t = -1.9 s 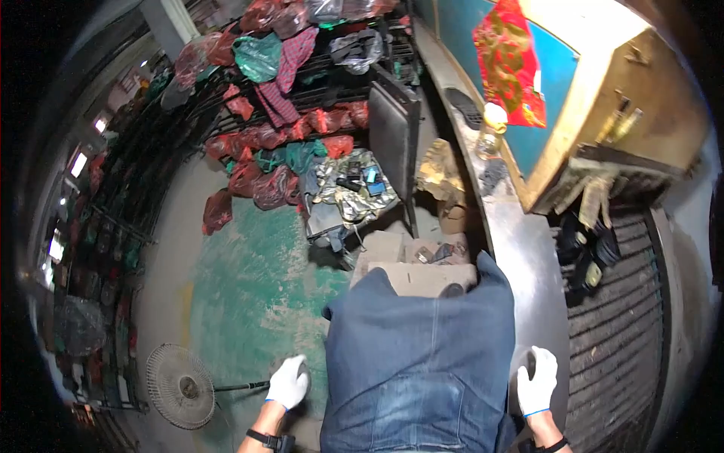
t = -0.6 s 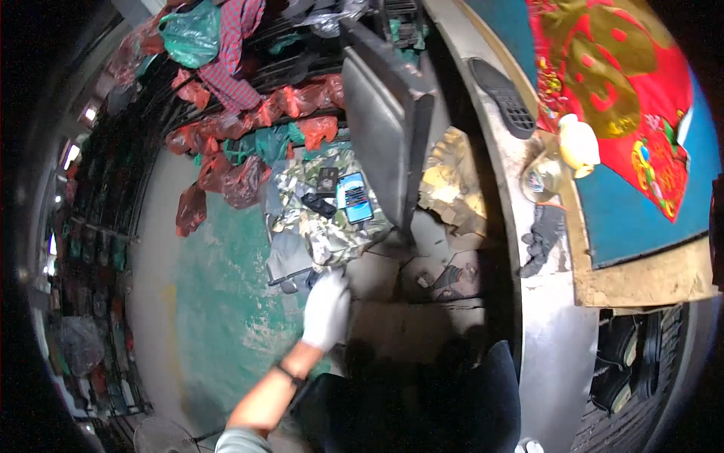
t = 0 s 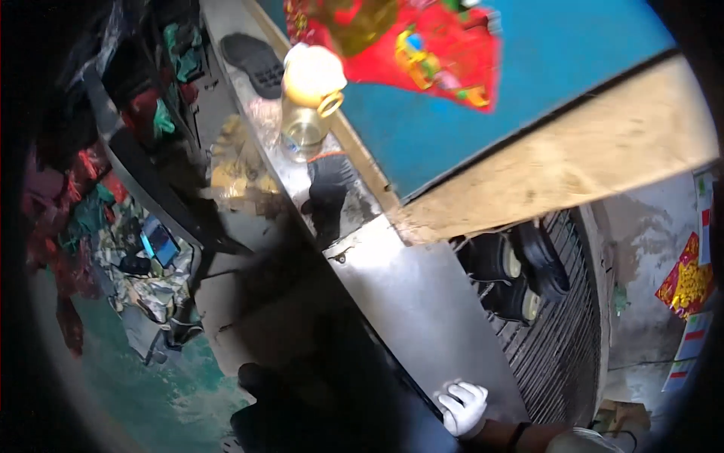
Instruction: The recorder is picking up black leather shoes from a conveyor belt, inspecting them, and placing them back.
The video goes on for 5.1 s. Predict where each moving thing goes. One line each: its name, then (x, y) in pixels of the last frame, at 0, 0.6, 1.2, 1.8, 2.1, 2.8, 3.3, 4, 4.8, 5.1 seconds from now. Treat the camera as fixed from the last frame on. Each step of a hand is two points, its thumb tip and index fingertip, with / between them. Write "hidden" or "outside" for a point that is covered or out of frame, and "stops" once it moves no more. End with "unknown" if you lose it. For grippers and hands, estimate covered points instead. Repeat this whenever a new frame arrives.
black leather shoe: (514, 301) (514, 301) (514, 301) (514, 301) (514, 301) (514, 301) (514, 301) (548, 324) outside outside
black rubber sole: (545, 266) (545, 266) (545, 266) (545, 266) (560, 259) outside outside outside outside outside
black rubber sole: hidden (534, 240) (534, 240) (534, 240) (534, 240) (534, 240) (476, 342) (466, 345) stops
left hand: (252, 425)/(239, 423) outside/(267, 449) outside outside outside outside outside/(373, 451) outside outside outside
right hand: (443, 405)/(445, 396) (457, 399)/(454, 397) (460, 445)/(463, 439) (523, 352)/(558, 314) (532, 292)/(545, 265) (529, 289)/(562, 262) (461, 400)/(474, 381) (565, 344)/(544, 327) outside outside

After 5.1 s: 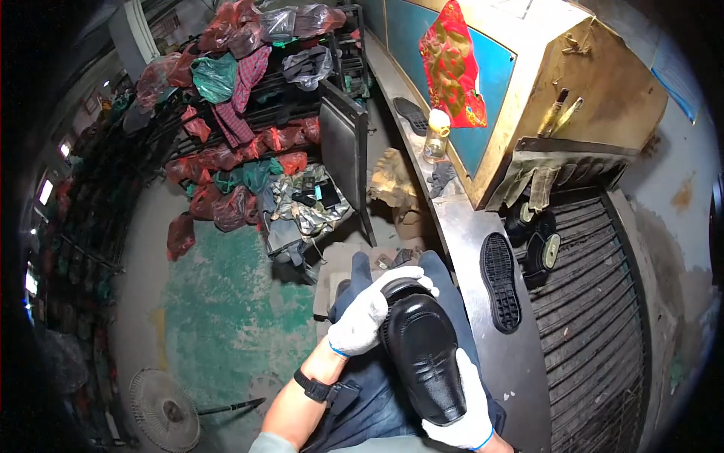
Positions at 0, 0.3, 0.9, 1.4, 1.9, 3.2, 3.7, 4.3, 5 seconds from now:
black leather shoe: (425, 357) (424, 358) (420, 344) (395, 362) (418, 347) (405, 323) (397, 340) (401, 312) (410, 335)
black rubber sole: (398, 294) (402, 293) (399, 294) (415, 348) (437, 398) (418, 364) (413, 397) (412, 357) (411, 393)
left hand: (379, 304)/(424, 272) (385, 316)/(425, 275) (402, 334)/(438, 270) (416, 426)/(436, 413) (423, 428)/(439, 410) (409, 389)/(398, 354) (401, 424)/(404, 416) (401, 360)/(390, 329) (437, 397)/(380, 349)
right hand: (428, 415)/(463, 350) (430, 414)/(455, 354) (408, 393)/(442, 338) (444, 331)/(433, 292) (450, 444)/(426, 425) (432, 384)/(424, 331) (424, 419)/(414, 409) (417, 356)/(425, 327) (426, 389)/(443, 358)

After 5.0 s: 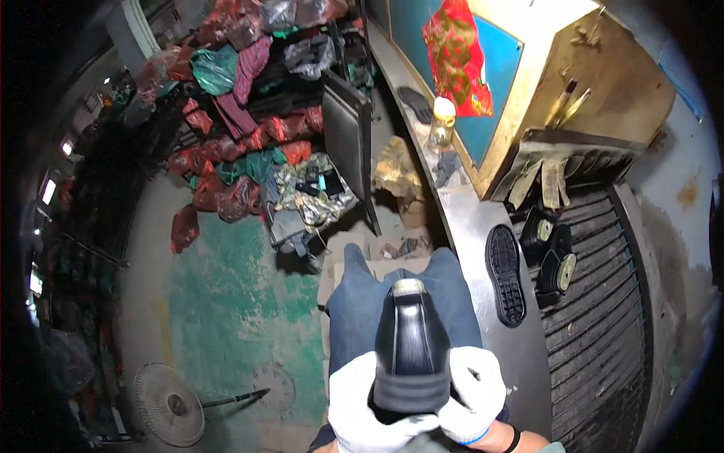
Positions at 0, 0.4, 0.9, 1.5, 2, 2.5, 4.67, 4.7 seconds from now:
black leather shoe: (411, 334) (439, 346) (443, 356) (379, 369) (424, 378) (576, 352) (583, 367) (583, 367)
black leather shoe: (557, 270) (557, 270) (557, 270) (557, 270) (557, 270) (557, 270) (449, 359) (443, 363)
black rubber sole: (411, 393) (394, 316) (411, 357) (363, 334) (386, 381) (555, 343) (569, 367) (569, 367)
black rubber sole: (506, 275) (506, 275) (506, 275) (506, 275) (506, 275) (502, 267) (402, 315) (397, 315)
left hand: (436, 397)/(379, 349) (443, 412)/(433, 368) (404, 318)/(396, 294) (388, 372)/(365, 318) (391, 321)/(405, 306) (524, 327)/(525, 309) (390, 306)/(431, 270) (387, 312)/(428, 272)
right hand: (427, 388)/(445, 357) (482, 364)/(457, 345) (473, 374)/(449, 354) (379, 423)/(387, 345) (445, 425)/(431, 357) (579, 383)/(593, 340) (448, 421)/(486, 354) (446, 419)/(480, 357)

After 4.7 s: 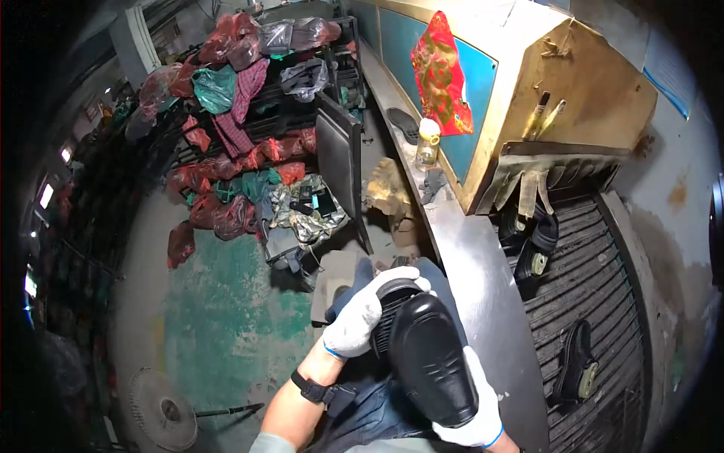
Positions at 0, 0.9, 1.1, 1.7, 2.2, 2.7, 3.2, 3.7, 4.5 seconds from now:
black leather shoe: (432, 359) (416, 348) (417, 336) (390, 334) (395, 339) (396, 317) (400, 303) (387, 348) (410, 363)
black rubber sole: (387, 317) (390, 292) (389, 282) (415, 360) (408, 380) (400, 361) (404, 350) (383, 403) (372, 323)
left hand: (376, 305)/(414, 272) (374, 315)/(419, 274) (400, 348)/(423, 254) (413, 428)/(440, 414) (414, 433)/(421, 408) (397, 368)/(385, 339) (402, 352)/(389, 333) (417, 396)/(357, 345) (394, 365)/(380, 316)
right hand: (438, 416)/(467, 352) (419, 411)/(450, 346) (411, 387)/(439, 325) (424, 334)/(409, 321) (425, 403)/(403, 379) (413, 377)/(419, 346) (407, 357)/(424, 320) (434, 391)/(437, 348) (422, 434)/(432, 354)

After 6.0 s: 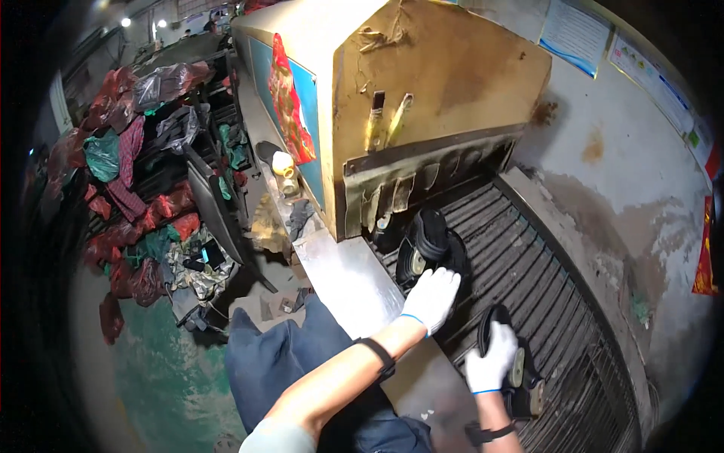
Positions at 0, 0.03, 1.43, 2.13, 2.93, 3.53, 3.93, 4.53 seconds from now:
black leather shoe: (503, 345) (508, 351) (507, 375) stops
black leather shoe: (450, 263) (450, 263) (328, 379) (284, 414) (276, 399) (279, 375) (269, 389) (260, 362)
black rubber sole: (485, 330) (485, 331) (448, 404) stops
black rubber sole: (457, 277) (460, 276) (281, 432) (248, 355) (248, 350) (307, 409) (289, 427) (270, 391)
left hand: (447, 305)/(450, 288) (449, 300)/(451, 287) (253, 394)/(273, 369) (217, 382)/(263, 335) (250, 417)/(250, 336) outside/(359, 443) outside (283, 403)/(256, 374)
right hand: (476, 352)/(497, 323) (461, 349)/(487, 318) (333, 440)/(367, 375) outside/(329, 401) (308, 435)/(309, 380) (285, 406)/(279, 391) (324, 450)/(296, 431) (299, 406)/(301, 378)

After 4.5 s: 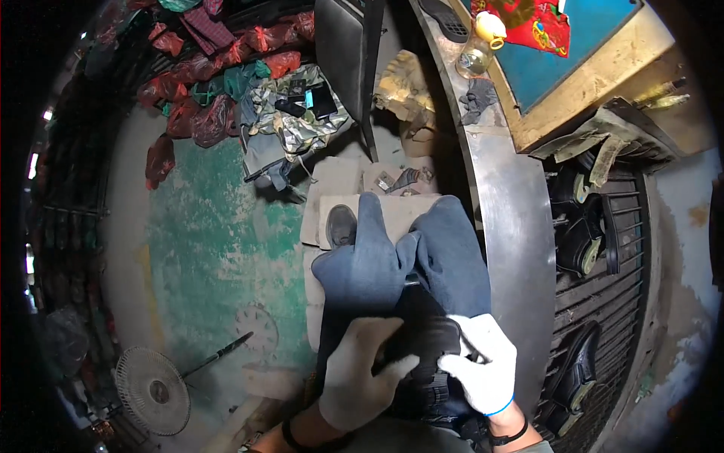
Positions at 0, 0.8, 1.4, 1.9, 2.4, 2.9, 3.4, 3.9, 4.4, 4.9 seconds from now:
black leather shoe: (416, 304) (418, 373) (446, 357) (405, 398) (420, 402) (554, 376) (580, 346) stops
black leather shoe: (580, 246) (580, 246) (580, 246) (580, 246) (580, 246) (580, 246) (580, 246) (579, 247) (529, 338) (493, 362)
black rubber sole: (424, 357) (402, 444) (415, 362) (391, 363) (376, 399) (541, 361) (553, 362) (565, 363) (577, 364) (577, 364)
black rubber sole: (609, 236) (609, 236) (609, 236) (609, 236) (609, 236) (609, 236) (610, 260) (447, 387) (427, 409) (420, 391)
left hand: (421, 364)/(399, 319) (452, 442)/(377, 383) (397, 313)/(393, 280) (410, 399)/(390, 330) (366, 362)/(399, 319) (513, 339)/(519, 320) (498, 358)/(502, 329) (437, 383)/(434, 323) (421, 374)/(444, 325) (423, 380)/(451, 296)
right hand: (435, 365)/(449, 328) (438, 439)/(457, 392) (476, 371)/(452, 347) (389, 438)/(428, 362) (432, 439)/(437, 363) (554, 399)/(570, 357) (599, 278)/(604, 263) (568, 257)/(578, 249) (520, 372)/(530, 331) (454, 436)/(532, 363)

